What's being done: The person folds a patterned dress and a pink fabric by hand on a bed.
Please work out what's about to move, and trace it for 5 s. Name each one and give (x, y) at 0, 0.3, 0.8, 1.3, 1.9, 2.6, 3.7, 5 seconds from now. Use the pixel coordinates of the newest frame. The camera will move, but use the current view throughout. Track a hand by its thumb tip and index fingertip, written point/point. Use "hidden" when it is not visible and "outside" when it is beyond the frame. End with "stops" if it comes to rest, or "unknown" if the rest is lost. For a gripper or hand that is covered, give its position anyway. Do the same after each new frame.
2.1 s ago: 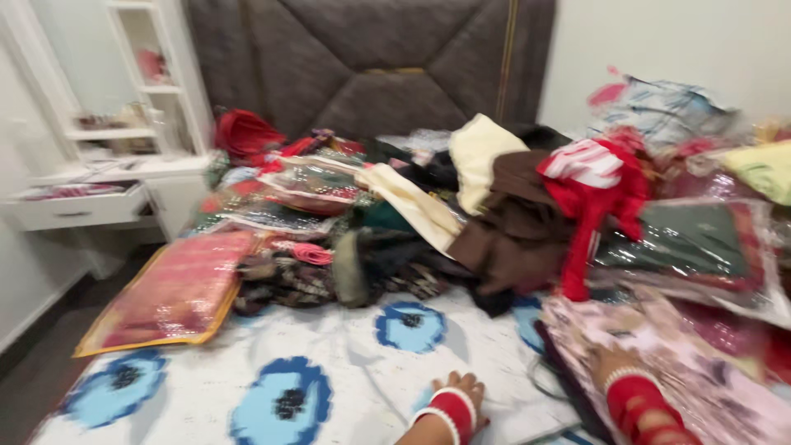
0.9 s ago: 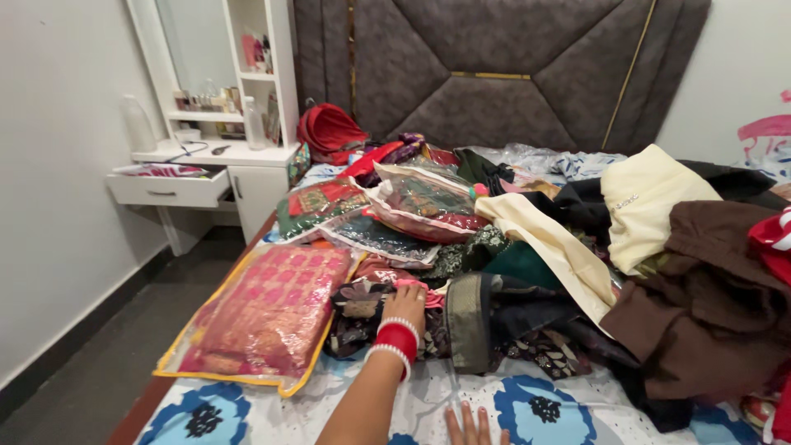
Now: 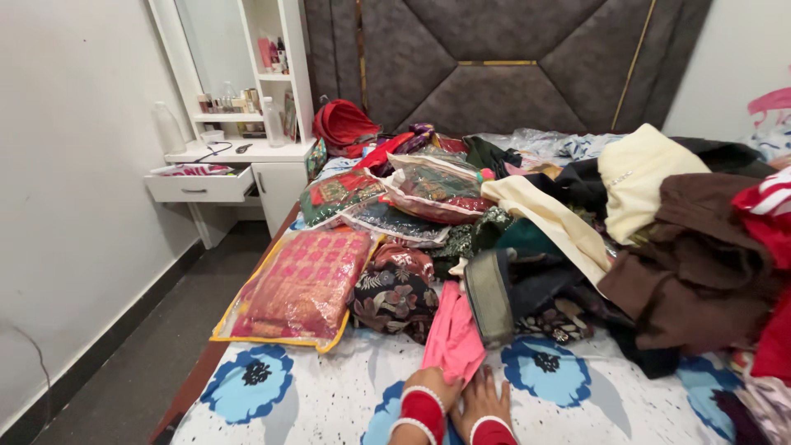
pink fabric garment: (454, 336) (461, 383) (461, 434) outside outside (417, 436) outside outside
black floral garment: (395, 300) (395, 300) (395, 300) (395, 300) (395, 300) (395, 300) (386, 295) (408, 368)
dark cloth with gold border: (514, 290) (514, 290) (514, 290) (514, 290) (514, 290) (514, 290) (500, 269) (519, 363)
left hand: (459, 380)/(441, 385) outside outside (432, 444)/(440, 432) (223, 428)/(259, 393) (211, 374)/(222, 366) (392, 345)/(378, 311) outside
right hand: (454, 409)/(471, 376) (456, 435)/(474, 408) (472, 420)/(472, 424) outside outside/(515, 429) (746, 409)/(753, 371) (454, 333)/(476, 320) outside/(494, 444)

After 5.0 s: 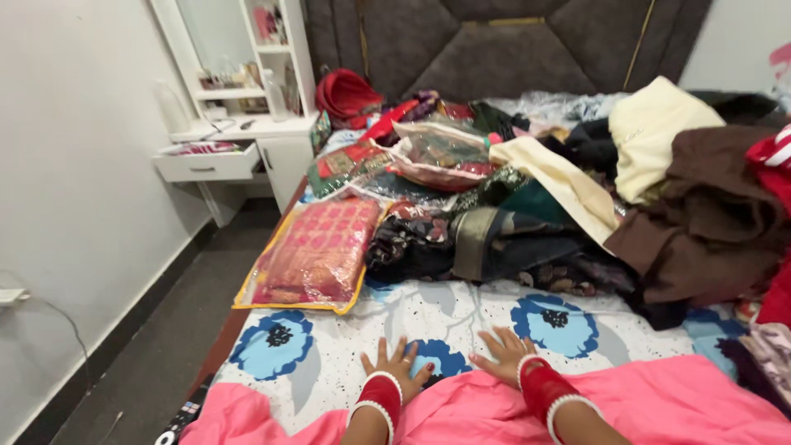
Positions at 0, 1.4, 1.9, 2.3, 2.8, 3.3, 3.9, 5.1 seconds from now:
pink fabric garment: (494, 410) (535, 358) (535, 367) (523, 358) (410, 369) (381, 364) (398, 162) (398, 336)
left hand: (433, 368)/(414, 341) (448, 326)/(427, 272) (333, 360)/(321, 285) (317, 317)/(317, 313) (159, 262)/(172, 246) (148, 326)/(148, 299) (125, 161)/(129, 145) (269, 353)/(278, 348)
right hand: (471, 357)/(482, 331) (644, 115)/(627, 105) (724, 93)/(708, 92) (747, 121)/(733, 109) (585, 281)/(580, 256) (596, 281)/(593, 273) (654, 95)/(640, 78) (482, 365)/(476, 329)

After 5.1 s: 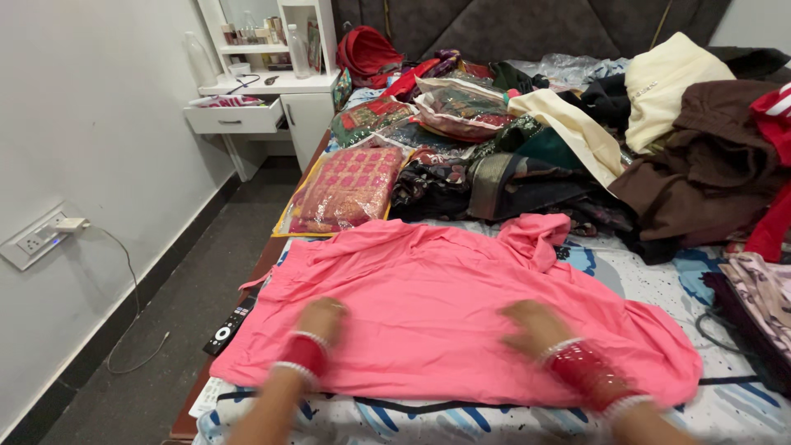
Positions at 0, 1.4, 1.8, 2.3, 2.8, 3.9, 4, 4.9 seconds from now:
pink fabric garment: (439, 315) (472, 323) (467, 324) (469, 322) (457, 324) (457, 324) (457, 324) (451, 315)
left hand: (338, 316)/(344, 314) (450, 318)/(423, 285) (448, 310)/(423, 278) (444, 287)/(420, 260) (446, 285)/(421, 258) (439, 331)/(432, 305) (439, 337)/(437, 312) (297, 361)/(303, 357)
right hand: (506, 344)/(503, 316) (774, 341)/outside (680, 285)/(692, 269) (683, 266)/(685, 265) (539, 311)/(549, 287) (526, 365)/(525, 346) (486, 411)/(481, 387) (706, 363)/(701, 346)

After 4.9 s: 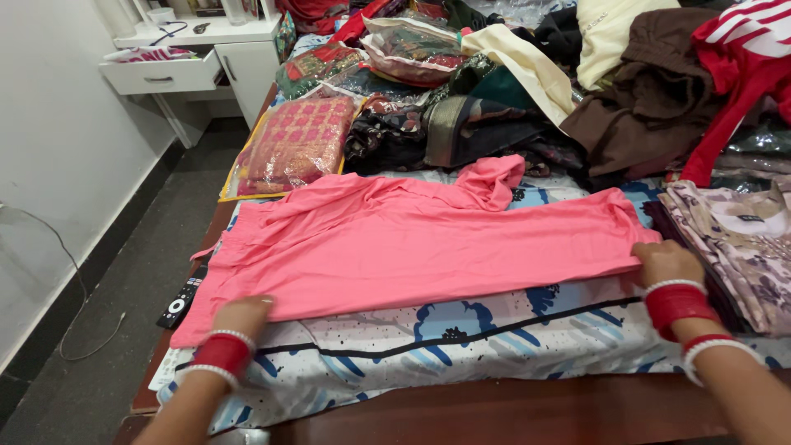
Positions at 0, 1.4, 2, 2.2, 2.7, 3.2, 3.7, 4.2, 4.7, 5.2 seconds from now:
pink fabric garment: (414, 253) (428, 282) (428, 282) (428, 282) (428, 282) (428, 282) (428, 282) (428, 282) (428, 282) (420, 257)
left hand: (265, 311)/(271, 306) (358, 272)/(339, 247) (388, 262)/(376, 235) (385, 248)/(368, 223) (381, 242)/(364, 218) (381, 239)/(364, 215) (380, 245)/(364, 221) (400, 283)/(392, 256) (259, 271)/(257, 269) (225, 242)/(216, 233)
right hand: (636, 271)/(633, 258) (585, 270)/(610, 246) (473, 273)/(472, 244) (596, 234)/(615, 216) (430, 286)/(429, 247) (561, 224)/(588, 203) (556, 278)/(579, 251) (428, 276)/(435, 249) (378, 273)/(385, 243) (375, 266)/(385, 234)

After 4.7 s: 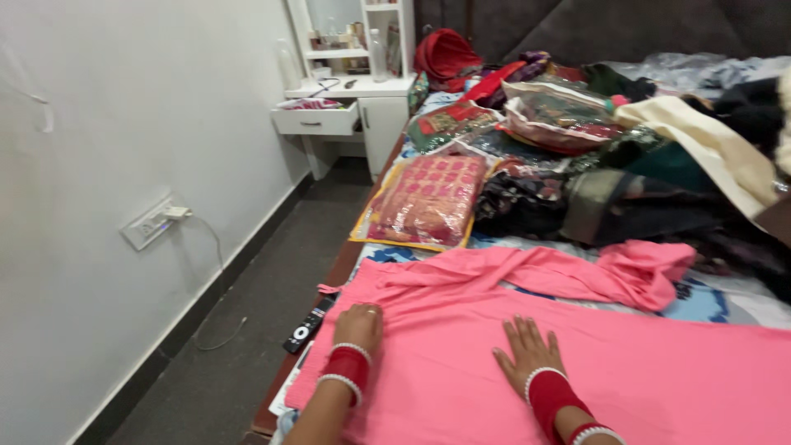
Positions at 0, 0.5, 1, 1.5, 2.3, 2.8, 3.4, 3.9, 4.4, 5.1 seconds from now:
pink fabric garment: (544, 358) (544, 344) (545, 354) (548, 367) (543, 386) (582, 413) (571, 405) (553, 208) (547, 303) (553, 360)
left hand: (376, 318)/(373, 315) (349, 281)/(343, 270) (385, 266)/(385, 261) (393, 405)/(402, 389) (315, 334)/(326, 322) (364, 336)/(358, 308) (357, 343)/(348, 337) (370, 210)/(378, 189) (348, 331)/(362, 315) (414, 330)/(419, 328)
right hand: (496, 352)/(507, 319) (495, 343)/(510, 310) (492, 340)/(506, 306) (504, 344)/(517, 317) (526, 327)/(552, 281) (765, 438)/(767, 420) (732, 373)/(718, 335) outside outside/(789, 371) (610, 383)/(604, 352)

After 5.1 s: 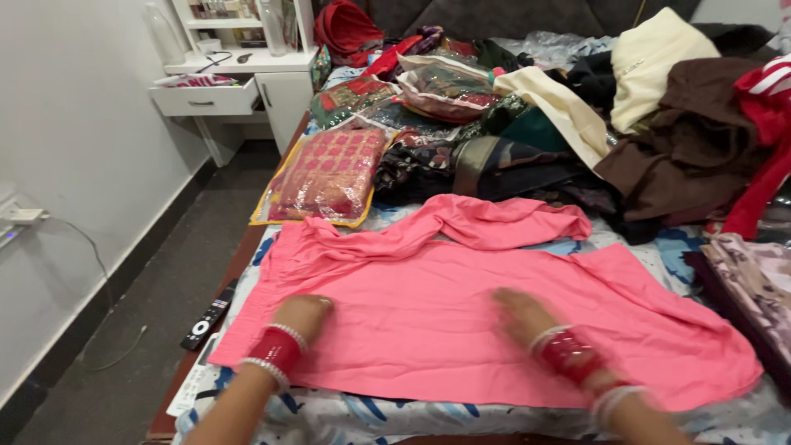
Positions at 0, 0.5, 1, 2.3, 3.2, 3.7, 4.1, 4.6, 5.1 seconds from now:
pink fabric garment: (457, 315) (457, 315) (457, 315) (457, 315) (457, 315) (457, 315) (457, 315) (457, 315) (475, 297)
left hand: (323, 312)/(328, 309) (393, 315)/(371, 284) (427, 313)/(420, 281) (437, 263)/(415, 240) (434, 278)/(412, 251) (432, 295)/(416, 269) (428, 323)/(417, 292) (316, 315)/(303, 286) (325, 262)/(325, 249)
right hand: (501, 326)/(495, 300) (623, 314)/(651, 293) (460, 331)/(462, 298) (623, 240)/(630, 226) (523, 287)/(547, 260) (655, 334)/(687, 309) (449, 313)/(457, 286) (416, 310)/(423, 281) (413, 310)/(421, 280)

